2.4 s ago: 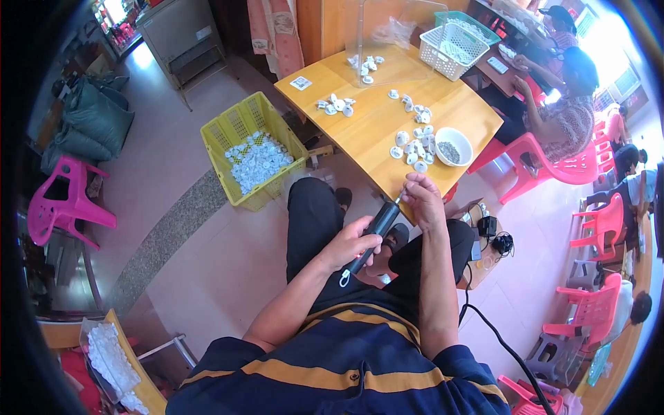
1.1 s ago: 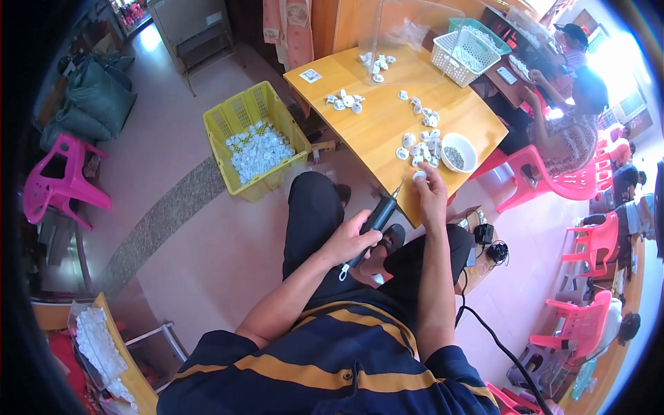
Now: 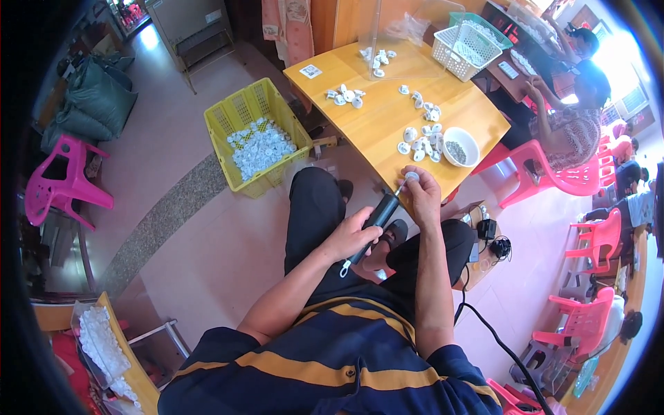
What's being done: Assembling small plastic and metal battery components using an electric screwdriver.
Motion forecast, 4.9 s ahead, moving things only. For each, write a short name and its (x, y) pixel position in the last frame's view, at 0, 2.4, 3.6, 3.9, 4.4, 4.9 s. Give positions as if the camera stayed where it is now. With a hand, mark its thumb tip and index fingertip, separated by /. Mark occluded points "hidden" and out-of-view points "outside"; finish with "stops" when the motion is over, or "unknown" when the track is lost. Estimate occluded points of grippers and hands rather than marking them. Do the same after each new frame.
black electric screwdriver: (375, 225) (372, 226) (372, 226) (372, 226) (356, 210) (355, 209)
small white round plastic part: (412, 178) (406, 182) (406, 181) (406, 181) (393, 162) hidden
right hand: (409, 176)/(406, 168) (404, 179)/(400, 173) (403, 180)/(398, 172) (403, 180)/(398, 172) (391, 161)/(392, 150) (404, 131)/(408, 117)

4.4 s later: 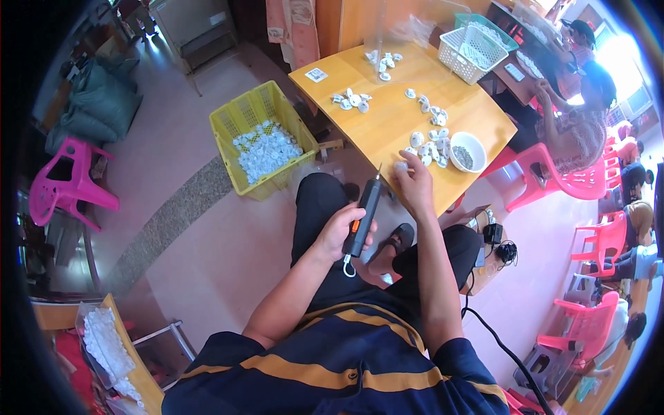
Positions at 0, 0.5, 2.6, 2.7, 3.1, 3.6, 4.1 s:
black electric screwdriver: (363, 216) (362, 215) (366, 216) (366, 216) (368, 219) (378, 230) (377, 231)
left hand: (361, 209)/(369, 211) (361, 210)/(366, 211) (366, 212)/(371, 214) (366, 211)/(371, 213) (368, 214)/(373, 215) (381, 228)/(389, 223) (382, 232)/(388, 225)
right hand: (399, 166)/(400, 154) (412, 136)/(416, 121) (466, 143)/(468, 144) (467, 143)/(470, 143) (434, 157)/(436, 164) (415, 169)/(417, 170) (412, 174)/(413, 173)

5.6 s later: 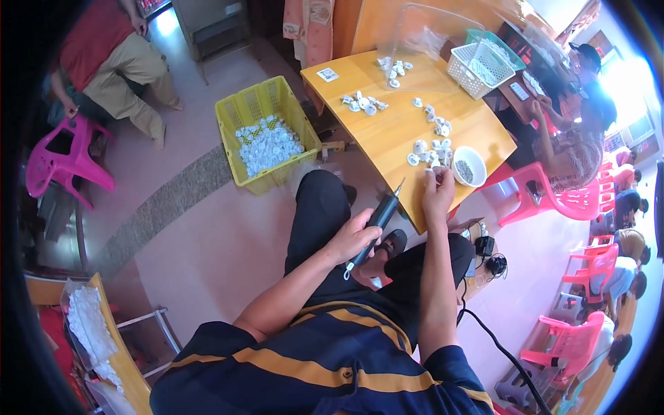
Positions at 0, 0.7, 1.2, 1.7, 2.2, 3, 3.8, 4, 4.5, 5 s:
small white round plastic part: (430, 173) (417, 180) (414, 180) (411, 181) stops
right hand: (428, 173)/(432, 173) (414, 179)/(416, 173) (411, 181)/(412, 171) (407, 182)/(408, 172) (407, 182)/(407, 173) (410, 183)/(409, 175) (407, 184)/(406, 177) stops

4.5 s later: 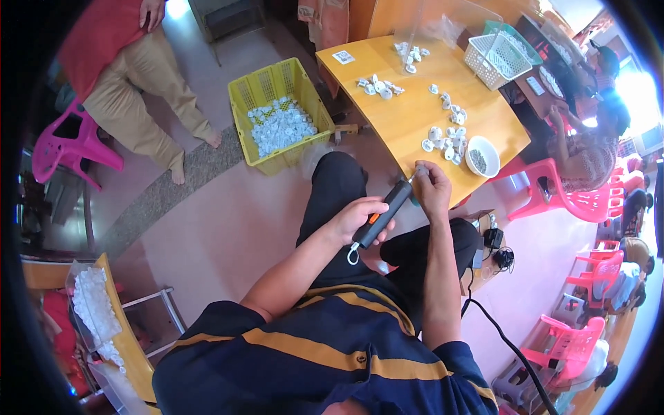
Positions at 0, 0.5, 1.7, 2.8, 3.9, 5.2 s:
black electric screwdriver: (383, 214) (383, 214) (382, 213) (382, 206) (372, 200) (378, 205)
left hand: (384, 205)/(388, 210) (384, 207)/(389, 210) (386, 207)/(391, 208) (381, 200)/(389, 201) (374, 194)/(381, 195) (381, 199)/(386, 201)
right hand: (418, 170)/(417, 164) (417, 171)/(417, 163) (415, 169)/(415, 161) (417, 159)/(420, 150) (479, 145)/(481, 141) (466, 160)/(469, 160)

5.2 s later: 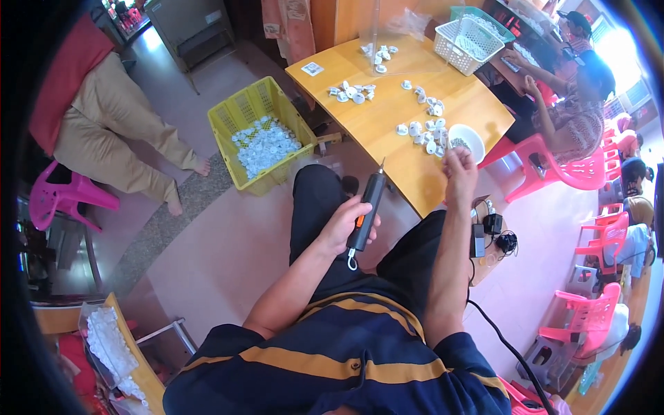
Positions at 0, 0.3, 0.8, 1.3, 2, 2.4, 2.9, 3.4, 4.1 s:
black electric screwdriver: (366, 211) (371, 215) (379, 225) (377, 224) (373, 216) (374, 218) stops
small white round plastic part: (439, 151) (439, 151) (439, 151) (439, 151) (432, 149) (418, 162) (411, 166) stops
left hand: (368, 204)/(374, 205) (374, 210)/(380, 209) (384, 225)/(388, 218) (383, 227)/(387, 216) (379, 218)/(382, 211) (379, 219)/(382, 213) (380, 220)/(383, 213) (382, 220)/(384, 216) (382, 220)/(383, 218)
right hand: (450, 151)/(453, 151) (423, 162)/(426, 160) (415, 168)/(417, 163) (414, 169)/(413, 164) (431, 147)/(432, 142) (423, 157)/(418, 159) (409, 166)/(409, 159) stops

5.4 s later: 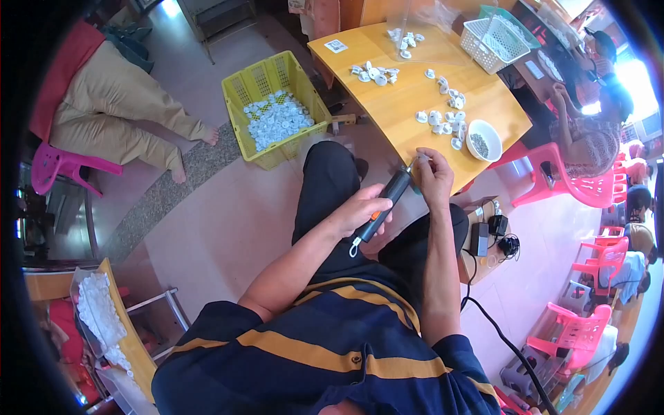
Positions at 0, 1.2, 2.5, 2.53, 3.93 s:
black electric screwdriver: (384, 205) (383, 204) (371, 184) (368, 183) (373, 187)
small white round plastic part: (423, 158) (422, 158) (400, 107) (399, 105) (407, 93)
left hand: (390, 202)/(392, 201) (389, 202)/(391, 202) (372, 176)/(376, 180) (372, 177)/(376, 180) (378, 181)/(382, 185)
right hand: (421, 158)/(420, 150) (419, 159)/(419, 151) (403, 111)/(403, 101) (404, 111)/(404, 100) (479, 135)/(482, 136)

